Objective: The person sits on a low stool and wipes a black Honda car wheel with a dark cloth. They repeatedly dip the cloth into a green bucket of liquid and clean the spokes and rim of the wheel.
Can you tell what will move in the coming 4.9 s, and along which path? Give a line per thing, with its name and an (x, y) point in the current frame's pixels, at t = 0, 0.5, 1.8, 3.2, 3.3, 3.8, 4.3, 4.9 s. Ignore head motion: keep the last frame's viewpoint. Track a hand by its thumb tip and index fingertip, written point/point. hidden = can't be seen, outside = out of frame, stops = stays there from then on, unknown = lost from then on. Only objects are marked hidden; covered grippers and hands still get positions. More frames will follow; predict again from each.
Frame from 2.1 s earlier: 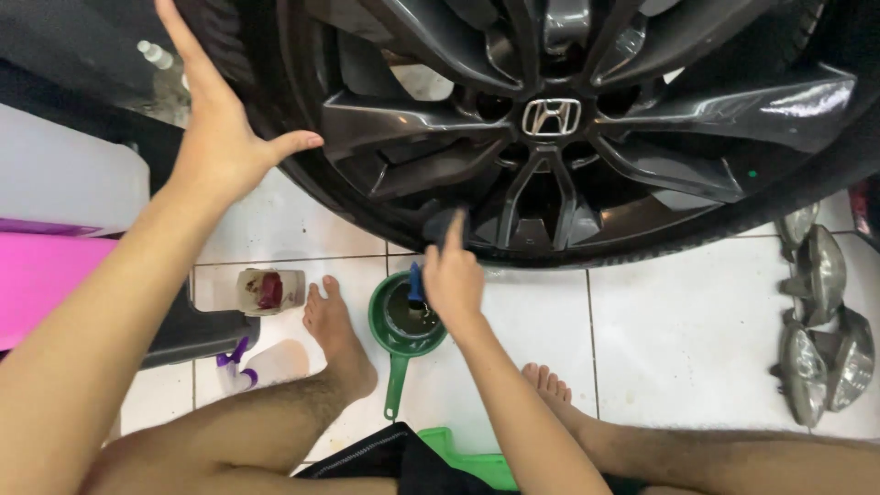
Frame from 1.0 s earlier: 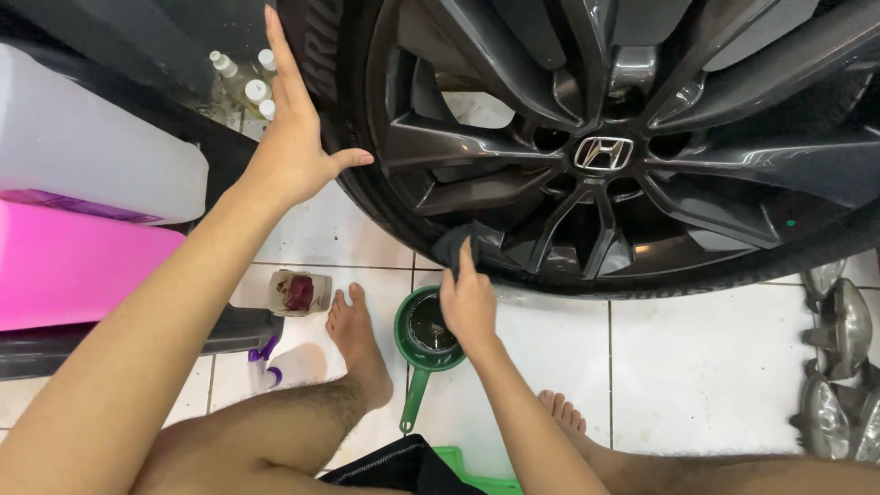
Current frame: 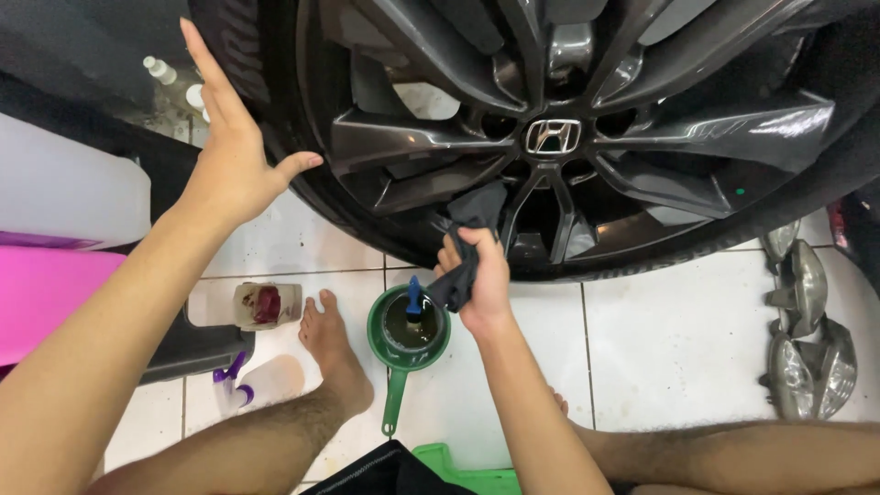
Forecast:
dark grey cloth: (469, 237) (442, 246) (428, 244) (421, 210) (388, 219) (387, 215) (454, 212) (467, 220)
right hand: (459, 231)/(472, 253) (438, 257)/(446, 222) (417, 265)/(438, 220) (403, 242)/(424, 187) (384, 255)/(394, 199) (381, 250)/(393, 193) (443, 237)/(471, 184) (453, 230)/(493, 182)

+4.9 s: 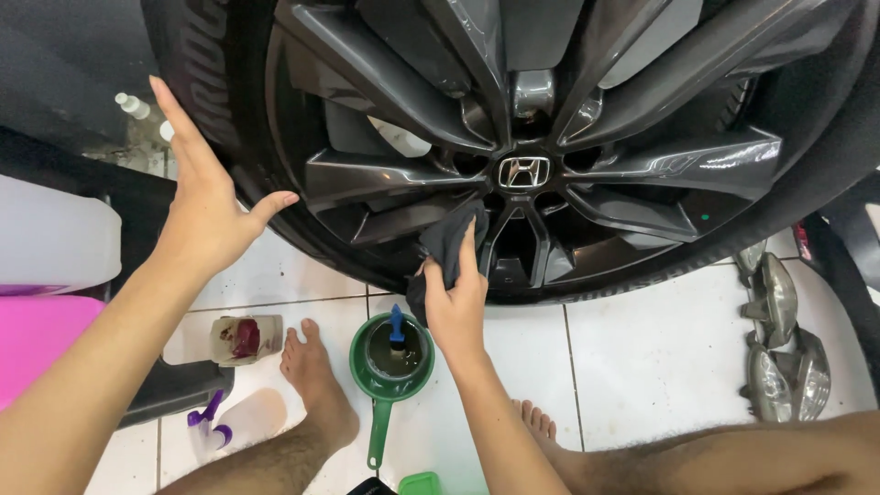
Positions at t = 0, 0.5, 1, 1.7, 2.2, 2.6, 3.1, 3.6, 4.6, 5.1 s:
dark grey cloth: (447, 247) (478, 200) (476, 205) (497, 187) (500, 172) (526, 180) (541, 190) (560, 178) (635, 185) (693, 187)
left hand: (295, 189)/(157, 84) (295, 189)/(154, 82) (298, 187)/(160, 81) (308, 180)/(160, 85) (306, 182)/(161, 83) (309, 182)/(162, 81) (307, 184)/(162, 85) (303, 183)/(157, 87) (292, 189)/(161, 102) (274, 190)/(219, 199)
right hand: (433, 259)/(471, 209) (448, 232)/(497, 183) (453, 239)/(499, 182) (474, 224)/(523, 152) (492, 186)/(497, 146) (520, 182)/(526, 193) (518, 217)/(559, 175) (546, 203)/(570, 167) (623, 221)/(663, 156) (664, 223)/(710, 166)

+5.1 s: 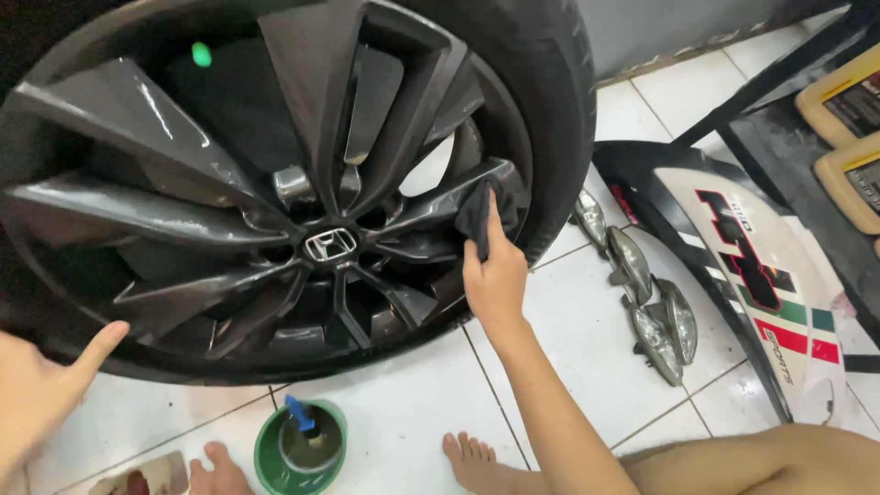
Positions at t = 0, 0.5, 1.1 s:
dark grey cloth: (483, 216) (503, 208) (444, 207)
left hand: (112, 331)/(48, 361) (119, 328)/(11, 339) (126, 328)/outside
right hand: (474, 250)/(487, 196) (485, 241)/(505, 185) (422, 244)/(439, 178)

